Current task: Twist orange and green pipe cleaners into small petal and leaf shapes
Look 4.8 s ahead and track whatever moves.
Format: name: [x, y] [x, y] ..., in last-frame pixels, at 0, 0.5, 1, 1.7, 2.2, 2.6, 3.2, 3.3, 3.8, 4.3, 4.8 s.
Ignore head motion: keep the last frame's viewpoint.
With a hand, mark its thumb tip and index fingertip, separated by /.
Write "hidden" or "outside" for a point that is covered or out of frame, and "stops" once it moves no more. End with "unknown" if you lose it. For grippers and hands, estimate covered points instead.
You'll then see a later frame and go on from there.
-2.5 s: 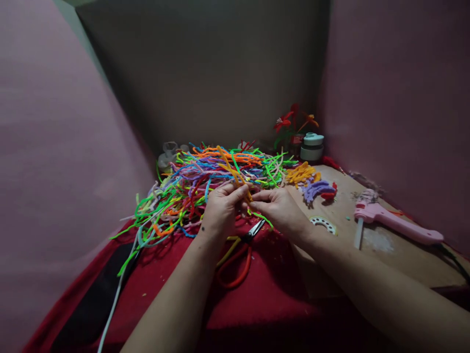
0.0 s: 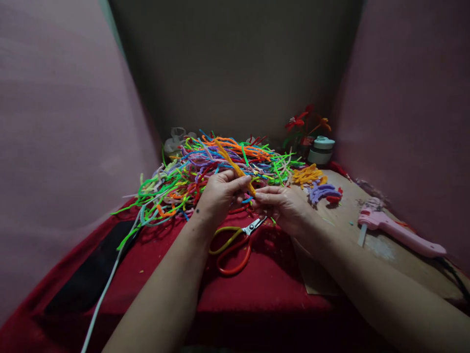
orange pipe cleaner: [239, 172] [244, 173] [238, 171] [248, 171] [256, 175] [244, 185] [247, 189] [254, 188] [249, 178] [253, 179] [252, 184]
left hand: [254, 178]/[248, 185] [258, 185]/[252, 190] [253, 181]/[246, 186] [256, 185]/[251, 185] [255, 186]/[252, 191] [252, 196]/[242, 200] [259, 187]/[257, 185] [257, 186]/[254, 190] [252, 181]/[244, 191] [251, 183]/[249, 190] [252, 191]/[251, 199]
right hand: [255, 196]/[255, 196] [253, 198]/[256, 204] [250, 194]/[252, 199] [253, 190]/[255, 195] [255, 194]/[259, 199] [257, 197]/[254, 205] [258, 187]/[258, 192] [256, 189]/[257, 196] [252, 191]/[251, 196] [254, 188]/[254, 193] [257, 188]/[250, 183]

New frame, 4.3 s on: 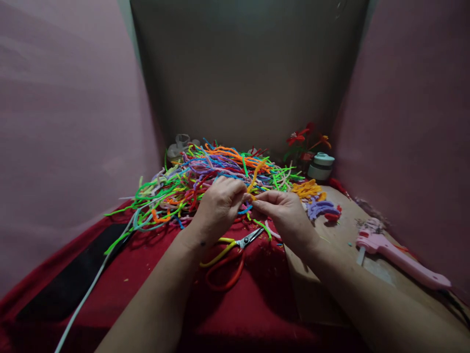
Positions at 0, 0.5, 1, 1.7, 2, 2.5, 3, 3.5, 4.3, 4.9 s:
orange pipe cleaner: [250, 191] [249, 196] [244, 205] [249, 201] [250, 202] [251, 202] [250, 205] [251, 216] [264, 200] [264, 196]
left hand: [248, 195]/[246, 202] [249, 203]/[247, 211] [248, 199]/[244, 206] [250, 193]/[248, 201] [251, 194]/[247, 202] [253, 195]/[251, 205] [252, 193]/[246, 203] [256, 199]/[251, 205] [260, 206]/[256, 214] [254, 206]/[252, 213]
right hand: [250, 200]/[250, 205] [254, 201]/[247, 194] [246, 209]/[243, 214] [247, 207]/[246, 210] [244, 208]/[246, 213] [245, 206]/[250, 219] [243, 210]/[247, 219] [247, 212]/[248, 217] [261, 194]/[260, 195] [259, 193]/[258, 196]

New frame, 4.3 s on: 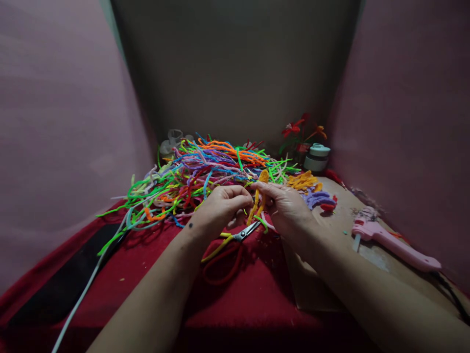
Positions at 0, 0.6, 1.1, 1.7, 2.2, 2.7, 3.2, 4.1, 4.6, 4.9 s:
left hand: [255, 200]/[252, 207] [250, 200]/[247, 207] [254, 193]/[248, 203] [257, 194]/[252, 202] [260, 203]/[251, 213] [257, 208]/[250, 215] [265, 214]/[257, 215] [262, 207]/[270, 209] [256, 197]/[267, 189] [244, 187]/[248, 184]
right hand: [256, 187]/[255, 189] [254, 186]/[253, 189] [254, 184]/[253, 186] [254, 186]/[254, 185] [255, 188]/[254, 189] [255, 188]/[254, 191] [255, 187]/[258, 188] [259, 184]/[260, 185] [256, 192]/[260, 193] [255, 196]/[257, 202]

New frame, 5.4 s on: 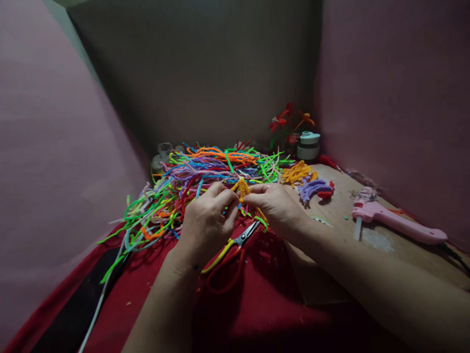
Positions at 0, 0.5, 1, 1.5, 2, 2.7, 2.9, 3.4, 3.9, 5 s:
left hand: [237, 202]/[239, 206] [238, 206]/[238, 212] [239, 206]/[242, 208] [244, 199]/[235, 199] [247, 203]/[239, 205] [241, 211]/[246, 191] [236, 218]/[244, 212] [245, 204]/[243, 207] [240, 202]/[238, 204] [240, 198]/[235, 199]
right hand: [243, 201]/[245, 205] [244, 201]/[248, 208] [242, 200]/[247, 208] [243, 196]/[239, 199] [238, 197]/[243, 207] [240, 193]/[242, 196] [241, 188]/[244, 193] [239, 194]/[241, 195] [240, 195]/[239, 195] [241, 188]/[248, 192]

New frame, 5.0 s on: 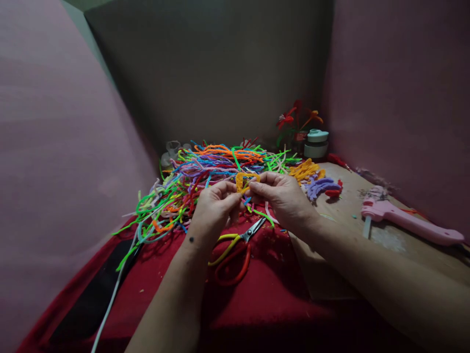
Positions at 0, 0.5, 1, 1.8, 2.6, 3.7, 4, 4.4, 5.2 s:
orange pipe cleaner: [245, 183] [245, 184] [243, 180] [252, 184] [250, 191] [245, 192] [241, 198] [238, 199] [241, 193]
left hand: [248, 193]/[242, 194] [250, 195]/[244, 195] [251, 191]/[244, 188] [258, 200]/[250, 200] [248, 196]/[246, 192] [243, 185]/[242, 183] [240, 191]/[241, 190] [239, 187]/[235, 192] [244, 196]/[244, 202]
right hand: [249, 183]/[255, 188] [248, 188]/[249, 191] [245, 185]/[247, 197] [244, 189]/[248, 191] [244, 188]/[250, 194] [240, 191]/[247, 206] [237, 201]/[248, 215] [237, 208]/[245, 218] [244, 210]/[251, 220]

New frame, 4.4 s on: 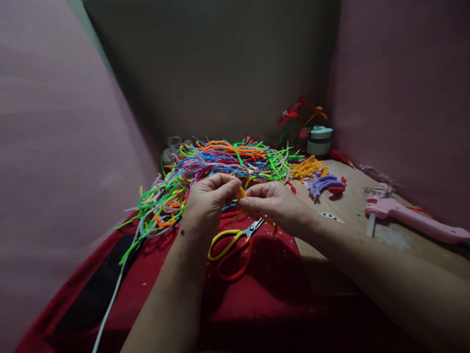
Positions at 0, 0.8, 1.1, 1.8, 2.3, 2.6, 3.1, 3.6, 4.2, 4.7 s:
left hand: [242, 182]/[238, 187] [247, 191]/[247, 197] [247, 186]/[243, 196] [252, 192]/[247, 196] [248, 193]/[245, 200] [246, 190]/[246, 193] [249, 192]/[246, 190] [245, 201]/[246, 192] [242, 206]/[245, 195] [242, 209]/[240, 191]
right hand: [240, 203]/[248, 213] [247, 205]/[254, 215] [242, 200]/[248, 212] [248, 197]/[251, 209] [246, 196]/[249, 206] [246, 194]/[247, 200] [245, 197]/[249, 198] [248, 200]/[247, 201] [248, 208]/[248, 205] [249, 213]/[245, 210]

